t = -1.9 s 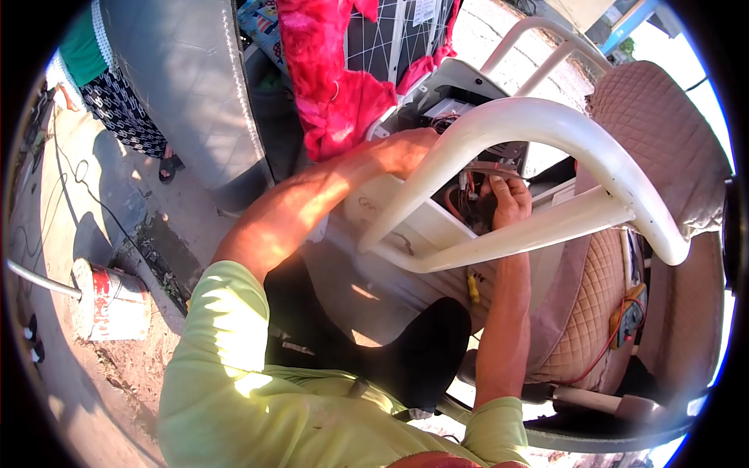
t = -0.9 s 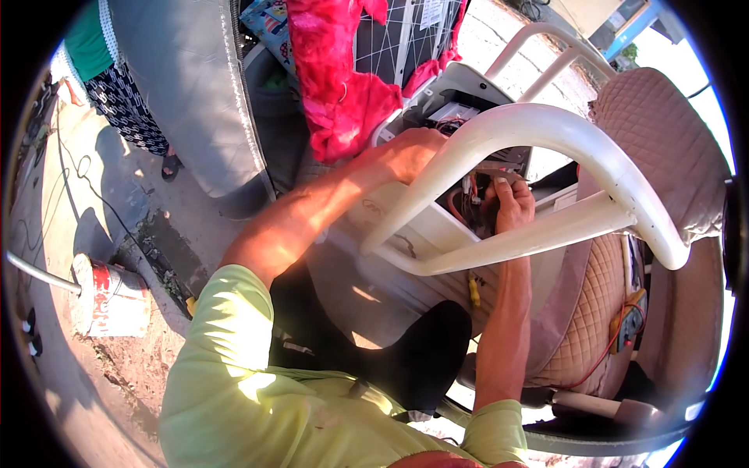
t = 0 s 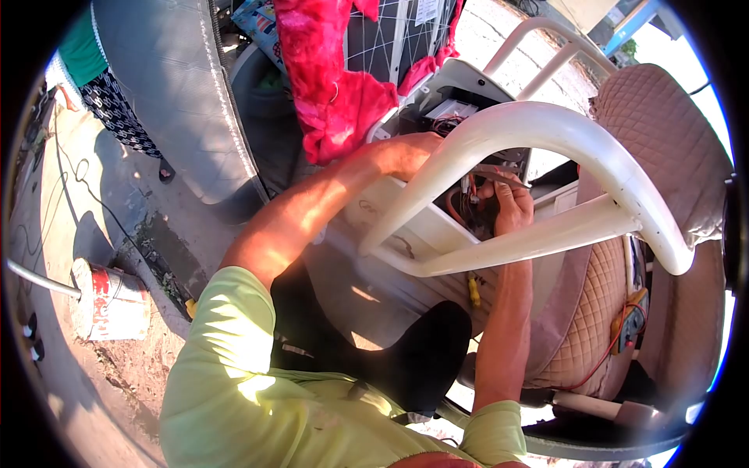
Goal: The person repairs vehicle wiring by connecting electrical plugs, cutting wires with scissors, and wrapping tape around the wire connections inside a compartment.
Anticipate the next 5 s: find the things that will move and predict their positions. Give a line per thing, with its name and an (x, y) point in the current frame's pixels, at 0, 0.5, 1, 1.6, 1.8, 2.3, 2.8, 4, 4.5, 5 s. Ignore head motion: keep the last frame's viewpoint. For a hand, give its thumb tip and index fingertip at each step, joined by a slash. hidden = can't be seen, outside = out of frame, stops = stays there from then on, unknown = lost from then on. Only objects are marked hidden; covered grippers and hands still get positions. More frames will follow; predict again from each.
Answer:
metal scissors: (485, 171) (482, 173) (482, 171) (465, 114) (444, 98) (324, 225) (322, 280) hidden hidden hidden
left hand: (447, 182)/(463, 170) (446, 184)/(453, 174) (447, 181)/(456, 168) (462, 146)/(466, 119) (454, 127)/(458, 96) (345, 241)/(338, 216) (330, 296)/(319, 288) (478, 201)/(471, 179) (467, 195)/(463, 174) (483, 203)/(476, 195)
right hand: (500, 177)/(488, 176) (500, 181)/(489, 181) (502, 179)/(494, 182) (502, 182)/(490, 166) (501, 186)/(490, 164) (486, 186)/(481, 166) (477, 181)/(474, 168) (491, 197)/(479, 175) (494, 196)/(489, 178) (494, 195)/(489, 189)

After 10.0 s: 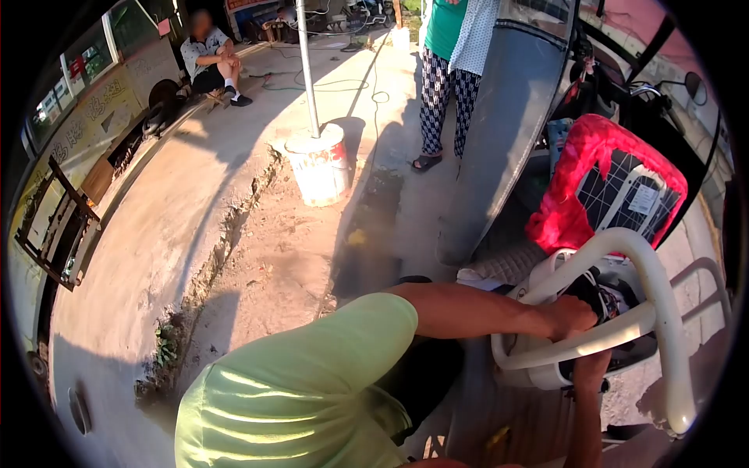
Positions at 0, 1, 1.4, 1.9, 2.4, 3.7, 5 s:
left hand: (578, 337)/(575, 329) (581, 327)/(589, 332) (577, 332)/(585, 335) (579, 330)/(578, 325) (577, 337)/(586, 330) (584, 331)/(596, 321) (570, 331)/(574, 330)

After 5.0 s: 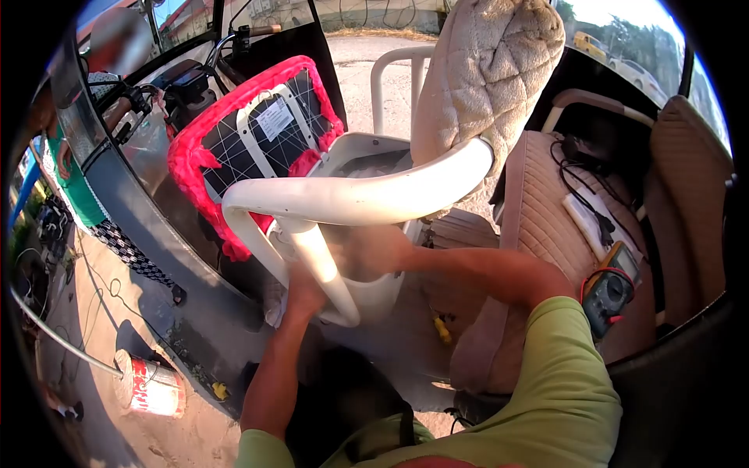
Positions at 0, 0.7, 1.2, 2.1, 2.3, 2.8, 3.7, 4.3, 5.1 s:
metal scissors: hidden hidden hidden (308, 366) (308, 366) (308, 366) (310, 362) (281, 362) hidden
left hand: (333, 260)/(337, 253) (220, 254)/(201, 203) (271, 343)/(272, 338) (323, 391)/(321, 391) (323, 383)/(321, 383) (320, 390)/(314, 385) (321, 374)/(312, 371) (294, 370)/(295, 366) (313, 305)/(315, 292)

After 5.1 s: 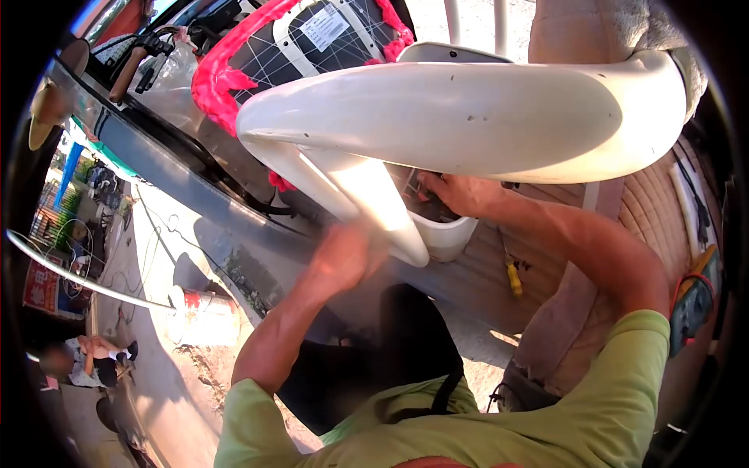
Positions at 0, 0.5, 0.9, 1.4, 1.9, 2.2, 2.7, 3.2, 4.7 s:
left hand: (374, 247)/(378, 230) (391, 237)/(393, 223) (383, 222)/(388, 227) (392, 218)/(384, 235) (385, 235)/(379, 238) (385, 215)/(386, 221) (388, 227)/(392, 232) (380, 216)/(388, 222) (398, 214)/(393, 235)

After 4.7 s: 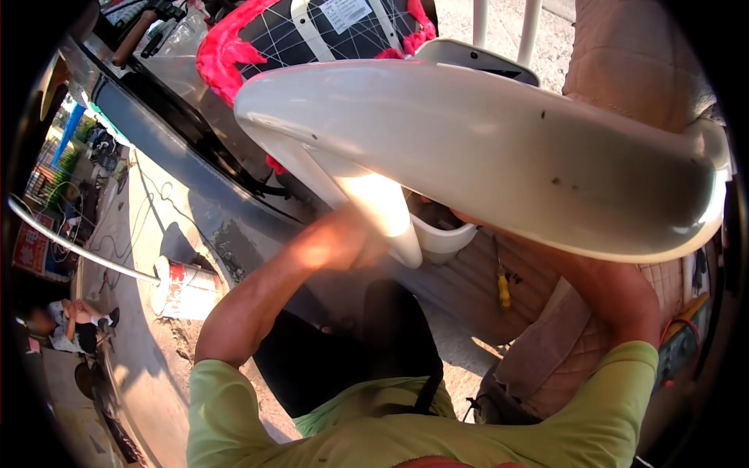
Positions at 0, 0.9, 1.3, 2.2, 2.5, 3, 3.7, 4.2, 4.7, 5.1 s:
left hand: (398, 215)/(390, 236) (394, 217)/(386, 241) (393, 228)/(382, 244) (389, 218)/(389, 235) (384, 203)/(385, 242) (387, 235)/(390, 248) (384, 224)/(396, 225) (391, 245)/(395, 234) (387, 251)/(385, 246) (387, 244)/(384, 245)
right hand: (441, 184)/(438, 180) (438, 184)/(436, 179) (437, 182)/(435, 175) (431, 180)/(432, 180) (426, 180)/(422, 178) (430, 180)/(427, 177) (431, 177)/(430, 176) (434, 180)/(434, 181) (429, 180)/(430, 188) (433, 180)/(435, 184)

